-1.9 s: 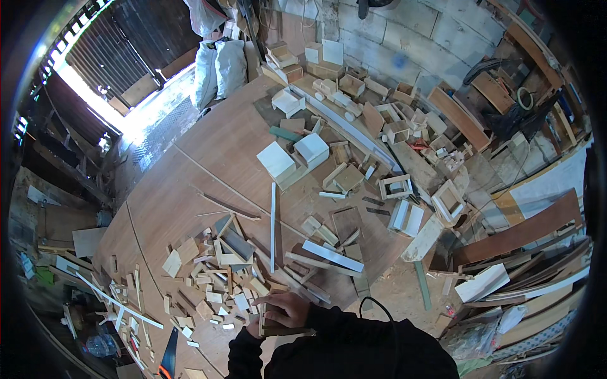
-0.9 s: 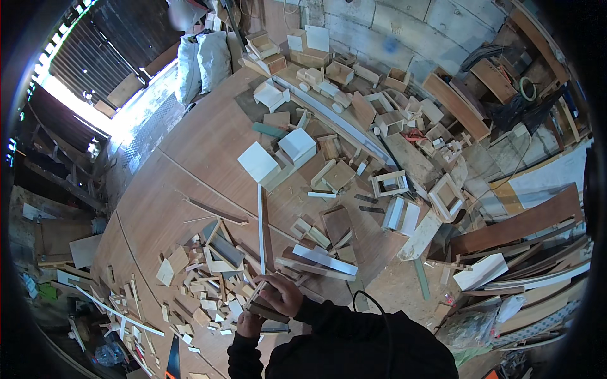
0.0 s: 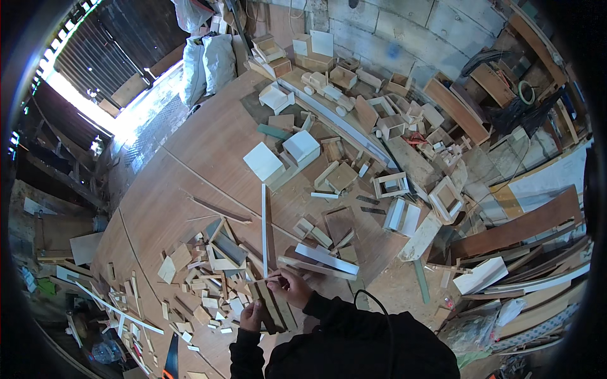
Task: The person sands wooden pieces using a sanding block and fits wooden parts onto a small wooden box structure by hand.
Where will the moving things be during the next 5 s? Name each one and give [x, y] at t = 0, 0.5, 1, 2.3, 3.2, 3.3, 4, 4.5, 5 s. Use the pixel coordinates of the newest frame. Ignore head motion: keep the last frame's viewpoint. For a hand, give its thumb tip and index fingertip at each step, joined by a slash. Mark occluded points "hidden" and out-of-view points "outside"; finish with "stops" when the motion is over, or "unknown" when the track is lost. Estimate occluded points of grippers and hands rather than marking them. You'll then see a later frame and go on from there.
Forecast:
slatted wooden pallet piece: [272, 306] [274, 309] [269, 323] outside outside outside outside outside outside
left hand: [257, 302]/[265, 304] [258, 304]/[266, 309] [258, 315]/[263, 318] [306, 377]/[295, 369] outside/[310, 376] outside/[308, 376] outside/[285, 373] outside outside
right hand: [269, 284]/[271, 278] [270, 288]/[271, 282] [273, 308]/[273, 300] [321, 370]/[314, 365] outside outside outside outside outside

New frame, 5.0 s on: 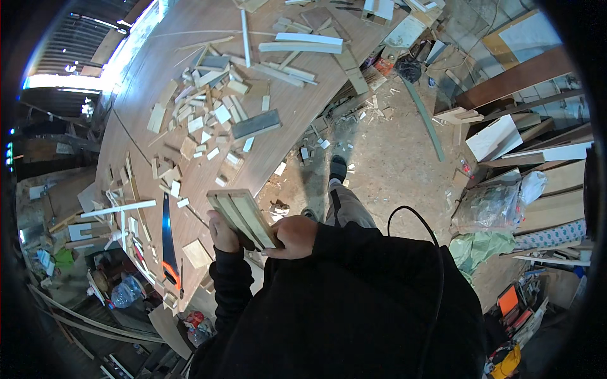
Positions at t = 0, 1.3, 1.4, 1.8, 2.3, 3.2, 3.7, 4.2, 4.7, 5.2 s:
slatted wooden pallet piece: [243, 219] [332, 312] [348, 313] [356, 330] [349, 336] [349, 335] [345, 339] [356, 336] [355, 317] [333, 283]
left hand: [205, 214]/[225, 202] [330, 309]/[325, 297] [342, 311]/[339, 298] [346, 332]/[346, 319] [339, 333]/[344, 320] [337, 333]/[342, 323] [324, 334]/[331, 328] [346, 336]/[341, 323] [344, 317]/[340, 306] [338, 299]/[319, 276]
right hand: [266, 254]/[280, 244] [334, 315]/[338, 299] [351, 315]/[356, 299] [362, 327]/[368, 311] [354, 334]/[358, 319] [356, 329]/[359, 316] [350, 334]/[355, 318] [365, 326]/[361, 316] [379, 302]/[378, 300] [358, 274]/[362, 272]

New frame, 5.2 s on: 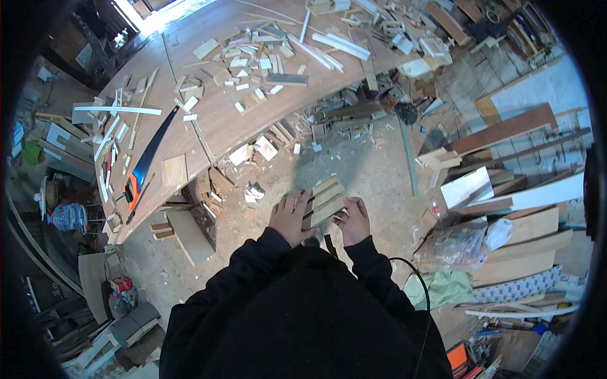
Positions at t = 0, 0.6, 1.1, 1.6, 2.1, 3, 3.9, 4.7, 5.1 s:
slatted wooden pallet piece: [321, 202] [239, 141] [246, 131] [250, 124] [260, 117] stops
square brown plywood panel: hidden hidden hidden hidden hidden hidden [317, 124] [343, 123] [333, 121]
left hand: [317, 231]/[308, 191] [244, 161]/[233, 138] [245, 152]/[236, 131] [246, 147]/[240, 128] [253, 139]/[237, 120] [233, 141]/[217, 125] [251, 139]/[236, 120] [314, 117]/[328, 121] [331, 119]/[330, 121]
right hand: [346, 198]/[349, 202] [326, 183]/[324, 181] [324, 175]/[321, 175] [337, 167]/[335, 171] [310, 131]/[309, 132] [265, 110]/[265, 109] [309, 122]/[309, 121] [357, 134]/[356, 128] [354, 129]/[355, 114]

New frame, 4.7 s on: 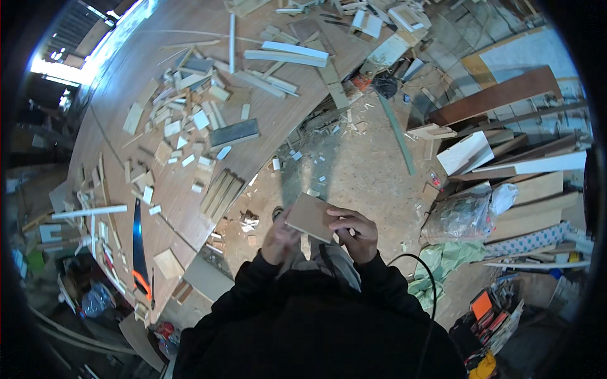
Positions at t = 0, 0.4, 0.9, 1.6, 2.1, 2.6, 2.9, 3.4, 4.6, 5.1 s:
square brown plywood panel: [313, 217] [301, 228] [303, 242] [292, 244] [271, 283] [263, 311] [270, 327] [250, 357] [162, 350] [143, 311]
left hand: [276, 230]/[295, 208] [297, 227]/[297, 216] [293, 239]/[296, 234] [235, 265]/[243, 253] [256, 307]/[240, 282] [243, 321]/[238, 313] [259, 332]/[257, 327] [251, 365]/[250, 363] [168, 355]/[168, 346] [149, 341]/[152, 334]
right hand: [333, 229]/[330, 224] [327, 235]/[324, 217] [310, 260]/[293, 229] [312, 233]/[279, 233] [296, 285]/[261, 265] [271, 307]/[260, 292] [272, 331]/[266, 324] [256, 359]/[250, 354] [173, 353]/[151, 344] [151, 318]/[135, 305]

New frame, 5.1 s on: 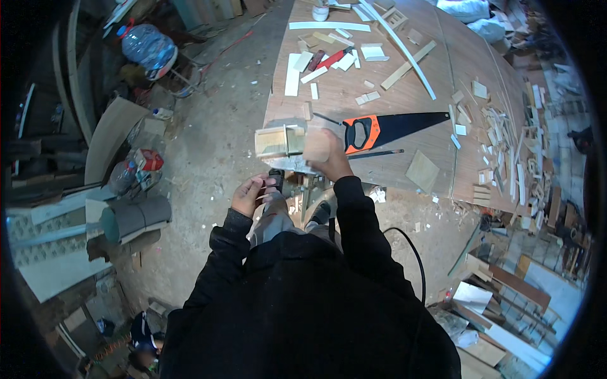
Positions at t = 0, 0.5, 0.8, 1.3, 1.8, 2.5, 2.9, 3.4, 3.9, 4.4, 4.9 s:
square brown plywood panel: [317, 146] [312, 144] [308, 146] [303, 148] [301, 150] [304, 150] [305, 150] [326, 145] [319, 146] [308, 155] [307, 155]
left hand: [258, 178]/[267, 175] [244, 137]/[252, 137] [240, 141]/[245, 140] [234, 144]/[238, 145] [232, 144]/[236, 146] [233, 145]/[237, 146] [234, 146]/[238, 147] [226, 141]/[231, 141] [238, 141]/[242, 134] [236, 146]/[240, 147] [233, 148]/[237, 149]
right hand: [311, 164]/[324, 130] [312, 163]/[318, 128] [309, 165]/[313, 130] [304, 164]/[307, 134] [303, 167]/[304, 134] [305, 168]/[315, 135] [307, 166]/[311, 132] [313, 158]/[329, 137] [328, 146]/[327, 143] [315, 162]/[320, 155] [314, 161]/[320, 154]

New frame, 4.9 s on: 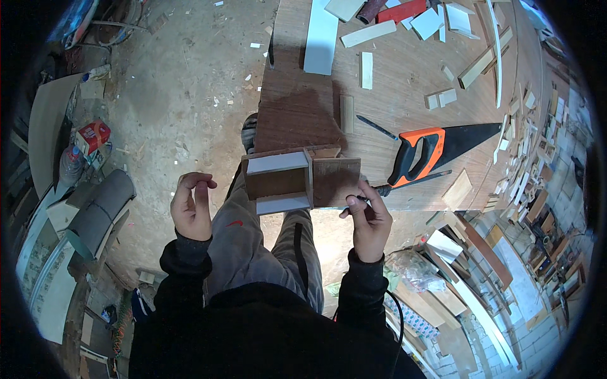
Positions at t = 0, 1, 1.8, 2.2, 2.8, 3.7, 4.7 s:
square brown plywood panel: [336, 182] [330, 185] [329, 188] [330, 186] [334, 183] [341, 189] [429, 307]
left hand: [200, 183]/[208, 177] [207, 175]/[214, 173] [211, 167]/[217, 161] [305, 163]/[317, 146] [321, 164]/[332, 151] [334, 168]/[346, 153] [406, 312]/[451, 303]
right hand: [349, 200]/[357, 182] [344, 202]/[353, 179] [339, 204]/[350, 182] [339, 202]/[350, 181] [338, 203]/[349, 180] [342, 208]/[355, 185] [427, 311]/[438, 295]

